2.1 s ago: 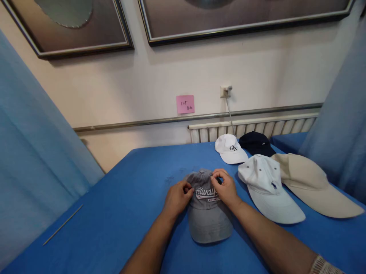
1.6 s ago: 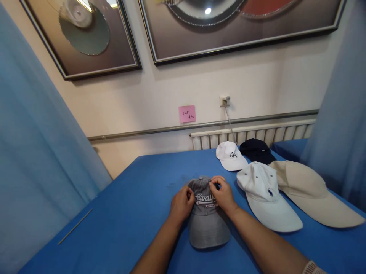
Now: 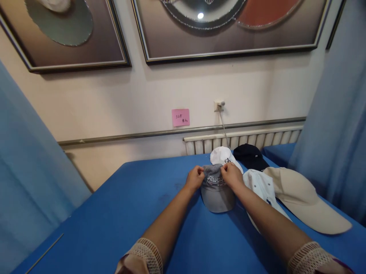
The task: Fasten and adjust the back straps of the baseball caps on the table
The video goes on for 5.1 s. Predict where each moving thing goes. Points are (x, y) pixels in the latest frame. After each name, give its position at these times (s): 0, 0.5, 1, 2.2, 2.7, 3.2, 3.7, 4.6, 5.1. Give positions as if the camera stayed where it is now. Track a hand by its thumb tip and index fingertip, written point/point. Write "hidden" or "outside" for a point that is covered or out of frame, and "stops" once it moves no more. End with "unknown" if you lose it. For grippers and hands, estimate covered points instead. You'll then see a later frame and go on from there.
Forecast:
gray baseball cap with 'Always' lettering: (216, 188) (218, 188) (216, 187) (214, 189) (214, 189) (214, 189) (214, 189) (214, 189) (208, 191)
left hand: (202, 174)/(204, 171) (201, 177)/(202, 175) (205, 213)/(211, 206) (201, 207)/(205, 199) (182, 183)/(161, 166) (179, 179)/(158, 165) (179, 173)/(161, 157) (184, 187)/(172, 170) (185, 194)/(183, 190)
right hand: (223, 167)/(223, 172) (227, 174)/(225, 174) (224, 200)/(222, 202) (223, 201)/(219, 188) (229, 176)/(247, 155) (225, 175)/(244, 155) (227, 167)/(236, 147) (222, 170)/(220, 163) (216, 180)/(211, 177)

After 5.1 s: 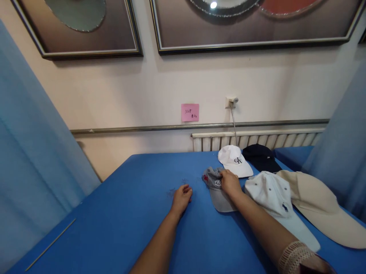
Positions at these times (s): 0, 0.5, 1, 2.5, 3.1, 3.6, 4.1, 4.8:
gray baseball cap with 'Always' lettering: (218, 189) (203, 190) (211, 189) (217, 187) stops
left hand: (193, 189)/(190, 185) (191, 187)/(192, 184) (188, 183)/(193, 181) (195, 186)/(194, 189) (198, 189)/(197, 191) (201, 193)/(197, 192) (199, 196)/(200, 194) (199, 196)/(201, 197)
right hand: (225, 177)/(220, 175) (217, 175)/(210, 176) (194, 202)/(194, 194) (202, 196)/(201, 197) (203, 196)/(201, 197) (204, 196)/(201, 196) (204, 198)/(199, 195) (203, 200)/(200, 197)

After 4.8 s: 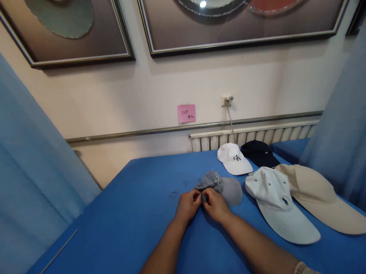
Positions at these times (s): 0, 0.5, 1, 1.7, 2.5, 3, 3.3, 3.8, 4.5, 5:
gray baseball cap with 'Always' lettering: (218, 186) (219, 186) (219, 187) (219, 187) (219, 186) (219, 186) (220, 186) (220, 185) (218, 186) (210, 192)
left hand: (201, 197)/(203, 197) (200, 197)/(204, 192) (202, 198)/(207, 194) (201, 197)/(204, 198) (201, 197)/(205, 196) (198, 193)/(200, 198) (200, 196)/(204, 189) (200, 196)/(202, 195) (191, 195)/(194, 188) (179, 189)/(168, 181)
right hand: (205, 200)/(202, 197) (205, 198)/(203, 196) (206, 199)/(204, 196) (206, 198)/(205, 197) (206, 198)/(204, 197) (206, 198)/(203, 196) (207, 198)/(204, 196) (206, 198)/(203, 196) (203, 201)/(199, 195) (215, 186)/(214, 178)

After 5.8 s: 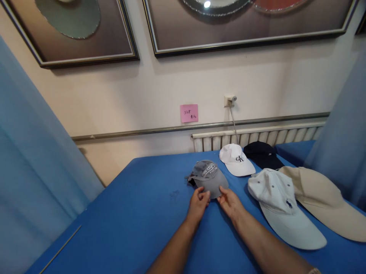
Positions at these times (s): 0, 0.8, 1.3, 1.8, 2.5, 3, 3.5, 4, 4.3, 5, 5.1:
gray baseball cap with 'Always' lettering: (208, 178) (173, 185) (152, 189) (154, 195) stops
pale blue baseball cap with polo logo: (281, 206) (281, 206) (281, 206) (276, 202) (270, 198) (208, 189) (211, 190) (213, 189) stops
right hand: (220, 185)/(220, 181) (202, 202)/(202, 200) (265, 218)/(262, 207) unknown

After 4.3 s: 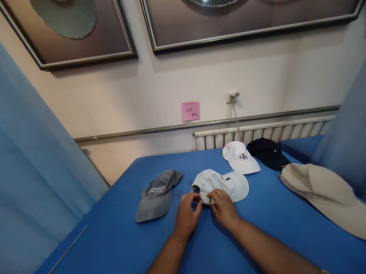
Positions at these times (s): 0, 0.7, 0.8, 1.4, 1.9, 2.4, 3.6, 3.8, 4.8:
pale blue baseball cap with polo logo: (220, 186) (220, 187) (220, 187) (221, 188) (221, 187) (221, 187) (218, 170) (218, 169) (198, 177)
left hand: (203, 202)/(202, 200) (203, 198)/(203, 201) (202, 198)/(203, 200) (198, 196)/(198, 193) (205, 203)/(207, 199) (205, 202)/(204, 207) (183, 190)/(181, 189) (184, 190)/(181, 188) (191, 190)/(187, 189)
right hand: (216, 204)/(208, 198) (207, 208)/(203, 198) (205, 207)/(203, 199) (209, 200)/(206, 197) (211, 200)/(205, 197) (205, 209)/(202, 199) unknown

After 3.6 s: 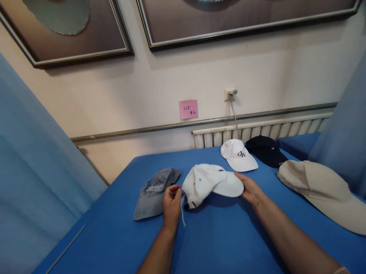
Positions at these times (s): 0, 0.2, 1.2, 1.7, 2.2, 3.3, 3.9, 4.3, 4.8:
pale blue baseball cap with polo logo: (215, 168) (215, 167) (195, 175) (154, 188) (153, 191) stops
white CK baseball cap: (238, 155) (238, 155) (238, 155) (238, 155) (238, 155) (219, 181) (220, 182) stops
left hand: (181, 188)/(179, 187) (182, 188)/(178, 186) (188, 189)/(185, 188) (141, 203)/(138, 199) (137, 203)/(130, 197) (201, 197)/(199, 191) (200, 199)/(196, 190) (210, 208)/(210, 204) (204, 201)/(200, 197)

